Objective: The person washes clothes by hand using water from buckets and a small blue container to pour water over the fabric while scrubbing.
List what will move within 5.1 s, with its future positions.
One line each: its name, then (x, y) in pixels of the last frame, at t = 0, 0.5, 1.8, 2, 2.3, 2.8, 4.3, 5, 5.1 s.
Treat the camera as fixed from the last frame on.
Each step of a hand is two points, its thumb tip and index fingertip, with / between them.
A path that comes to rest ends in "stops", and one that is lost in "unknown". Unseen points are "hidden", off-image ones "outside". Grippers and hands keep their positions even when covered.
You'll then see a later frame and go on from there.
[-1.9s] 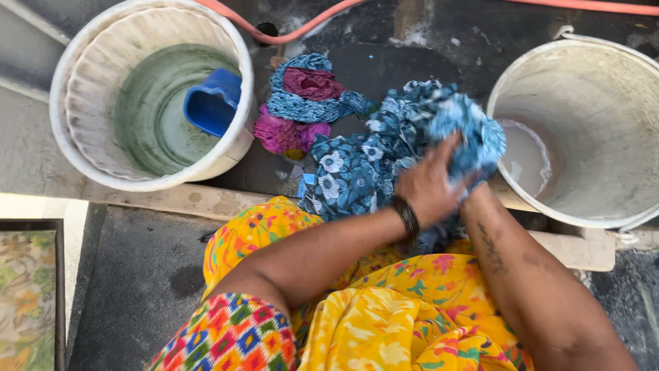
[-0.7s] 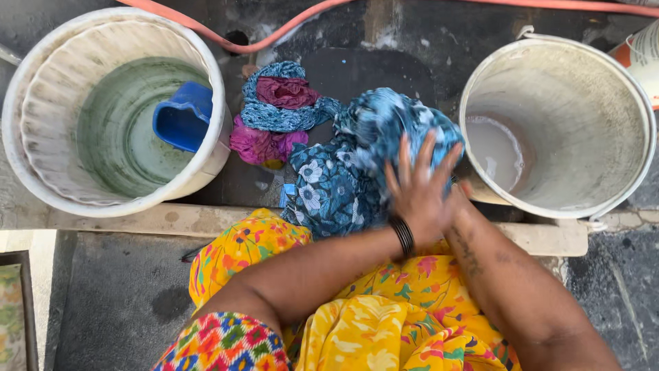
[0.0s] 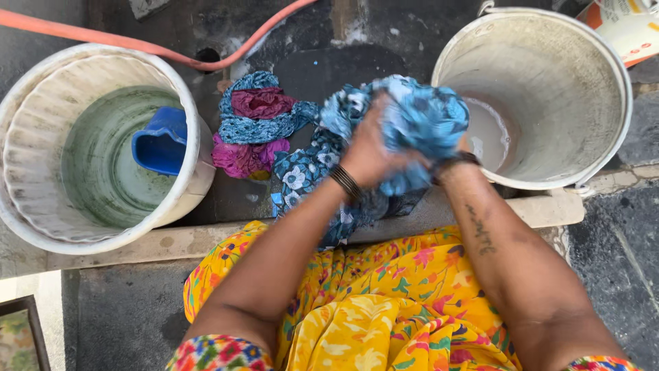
blue floral garment: (376, 144) (338, 130) (355, 130) (346, 156) (364, 155) (362, 154) (359, 143) (366, 151) (366, 148)
left hand: (412, 157)/(378, 91) (349, 110)/(325, 82) (397, 130)/(370, 97) (348, 91)/(354, 92) (424, 147)/(405, 132) (452, 133)/(455, 131) (300, 78)/(289, 65) (311, 100)/(318, 89) (327, 118)/(337, 104)
right hand: (423, 94)/(403, 90) (398, 122)/(384, 113) (391, 121)/(380, 123) (361, 150)/(367, 138) (435, 97)/(418, 103) (430, 101)/(414, 105) (417, 116)/(421, 96) (376, 183)/(374, 167) (383, 181)/(376, 170)

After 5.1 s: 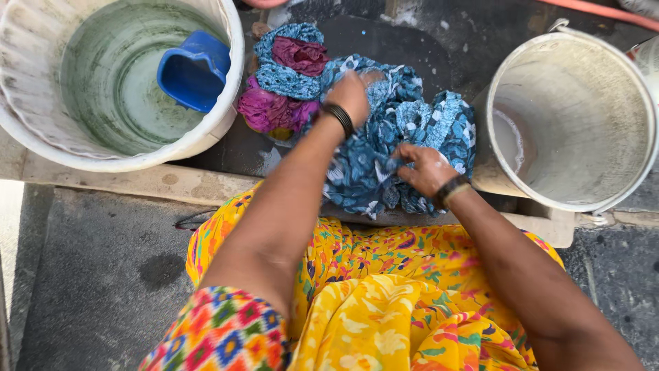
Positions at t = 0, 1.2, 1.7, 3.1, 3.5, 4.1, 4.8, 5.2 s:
blue floral garment: (391, 134) (459, 109) (445, 155) (452, 104) (414, 119) (405, 141) (393, 148) (391, 148)
blue plastic mug: (193, 72) (193, 72) (193, 72) (193, 72) (193, 72) (219, 65) (197, 87) (186, 106)
left hand: (359, 92)/(373, 80) (407, 64)/(395, 46) (407, 108)/(407, 92) (477, 102)/(461, 75) (470, 119)/(447, 95) (204, 56)/(191, 73) (211, 132)/(195, 121) (199, 143)/(190, 134)
right hand: (401, 172)/(396, 158) outside (497, 139)/(494, 130) (497, 106)/(468, 89) (474, 109)/(439, 90) (446, 160)/(465, 172) (437, 171)/(440, 168) (437, 166)/(459, 144)

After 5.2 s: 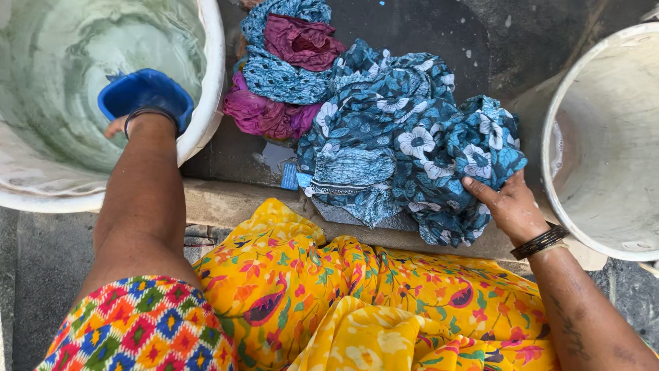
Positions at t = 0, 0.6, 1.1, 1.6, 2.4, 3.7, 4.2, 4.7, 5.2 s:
blue floral garment: (407, 144) (404, 139) (416, 149) (442, 185) (416, 161) (426, 146) (403, 143) (423, 131) (446, 114)
blue plastic mug: (146, 100) (151, 82) (190, 74) outside (264, 217) (260, 229) (239, 283) stops
left hand: (172, 142)/(159, 127) (156, 108)/(161, 97) (124, 89)/(148, 78) (322, 188)/(332, 184) (227, 201)/(236, 198) (269, 184)/(268, 181) (280, 161)/(259, 152) (456, 174)/(449, 156) (516, 122)/(498, 94)
right hand: (468, 182)/(495, 149) (469, 173)/(489, 147) (490, 77)/(463, 64) (455, 86)/(441, 100) (423, 175)/(443, 138) (479, 149)/(478, 124) (423, 171)/(442, 136) (458, 139)/(438, 133) (460, 91)/(455, 83)

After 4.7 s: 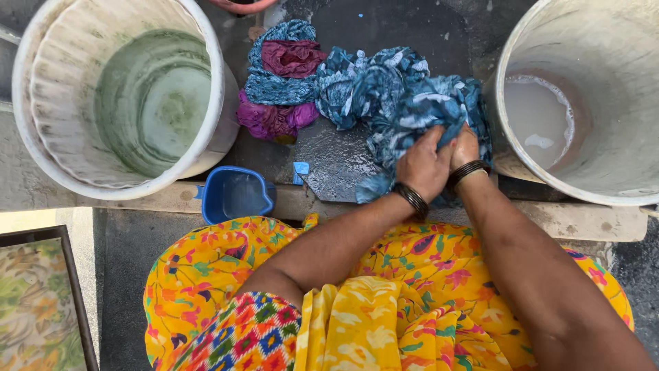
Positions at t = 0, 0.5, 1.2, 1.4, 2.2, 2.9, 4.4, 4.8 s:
blue floral garment: (412, 113) (419, 92) (415, 108) (429, 112) (408, 109) (405, 100) (402, 111) (388, 106)
left hand: (441, 142)/(435, 129) (458, 80)/(445, 64) (321, 35)/(326, 27) (366, 54)/(367, 37) (421, 101)/(414, 67) (419, 59)/(401, 59) (420, 61)/(408, 45) (444, 106)/(438, 70)
right hand: (451, 119)/(437, 118) (441, 77)/(439, 73) (553, 21)/(523, 23) (565, 23)/(537, 15) (508, 38)/(487, 22) (414, 96)/(403, 101) (444, 71)/(425, 76) (432, 92)/(418, 100)

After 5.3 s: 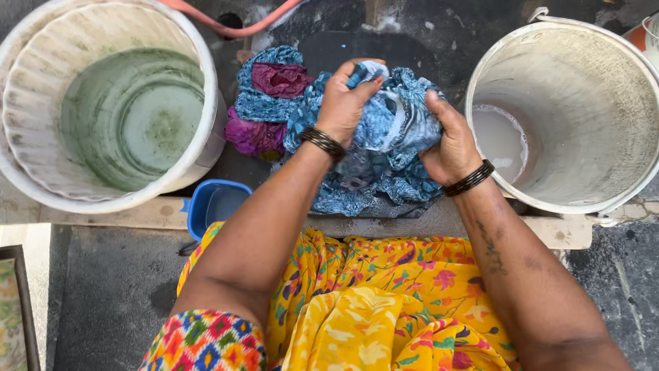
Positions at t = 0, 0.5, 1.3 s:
left hand: (381, 82)/(381, 66) (404, 123)/(401, 116) (416, 127)/(412, 117)
right hand: (437, 90)/(412, 92) (438, 84)/(424, 90) (421, 99)/(406, 118)

